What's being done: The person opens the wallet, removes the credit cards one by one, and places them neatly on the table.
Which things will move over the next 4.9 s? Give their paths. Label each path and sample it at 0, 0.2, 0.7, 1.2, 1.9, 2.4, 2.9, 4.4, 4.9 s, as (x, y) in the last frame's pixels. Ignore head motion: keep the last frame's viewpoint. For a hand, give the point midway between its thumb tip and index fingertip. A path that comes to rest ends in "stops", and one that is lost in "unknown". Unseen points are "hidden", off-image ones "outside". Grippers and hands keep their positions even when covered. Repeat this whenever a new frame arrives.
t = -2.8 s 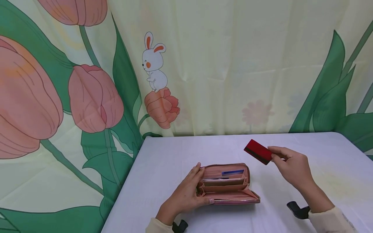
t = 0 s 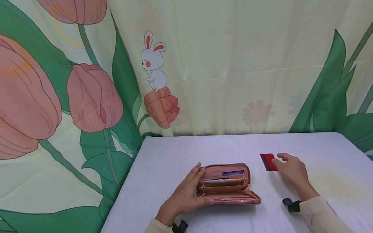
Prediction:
right hand: (280, 159) (273, 158) (252, 160) (235, 169) (224, 189) (228, 200) (229, 209) (230, 202) (229, 196)

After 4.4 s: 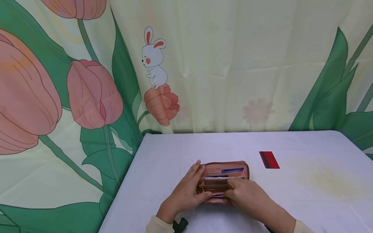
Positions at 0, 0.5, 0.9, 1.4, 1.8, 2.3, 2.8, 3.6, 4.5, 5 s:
white card with black stripe: hidden hidden hidden (217, 186) (226, 181) (245, 164) (271, 151) (295, 147) (294, 157) (292, 158)
right hand: (229, 199) (228, 193) (228, 192) (228, 188) (233, 179) (256, 167) (283, 154) (308, 152) (306, 160) (306, 162)

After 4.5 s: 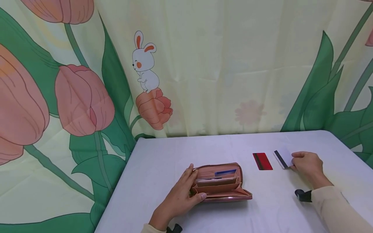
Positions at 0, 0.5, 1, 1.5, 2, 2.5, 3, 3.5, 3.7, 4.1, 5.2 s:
right hand: (298, 160) (297, 162) (297, 161) (293, 154) (277, 149) (257, 150) (241, 154) (228, 164) (224, 170) (222, 179) (221, 191)

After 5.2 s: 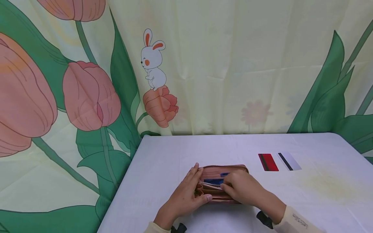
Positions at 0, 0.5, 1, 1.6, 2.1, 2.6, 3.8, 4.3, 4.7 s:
blue credit card: (213, 182) (212, 180) (212, 182) (213, 184) (213, 184) (219, 175) (268, 167) (278, 177) (278, 182)
right hand: (226, 191) (223, 183) (223, 183) (223, 187) (222, 186) (227, 175) (281, 169) (291, 179) (291, 184)

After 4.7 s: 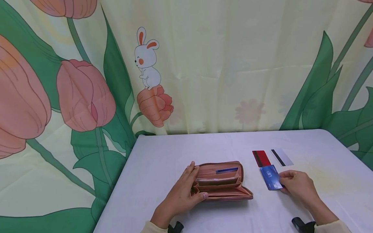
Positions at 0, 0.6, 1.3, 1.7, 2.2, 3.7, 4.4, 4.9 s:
red card with magnetic stripe: hidden hidden hidden hidden hidden (217, 192) (219, 184) (226, 177)
right hand: (284, 179) (286, 181) (275, 168) (262, 167) (238, 176) (225, 191) (226, 183) (231, 178)

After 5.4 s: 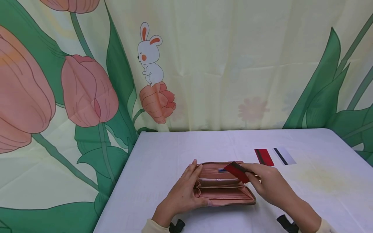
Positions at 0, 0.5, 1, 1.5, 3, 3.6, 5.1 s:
red card with magnetic stripe: (238, 172) (257, 167) (282, 164) (297, 172) (295, 175) stops
right hand: (246, 172) (265, 166) (292, 163) (309, 172) (308, 174) (294, 163) (250, 158)

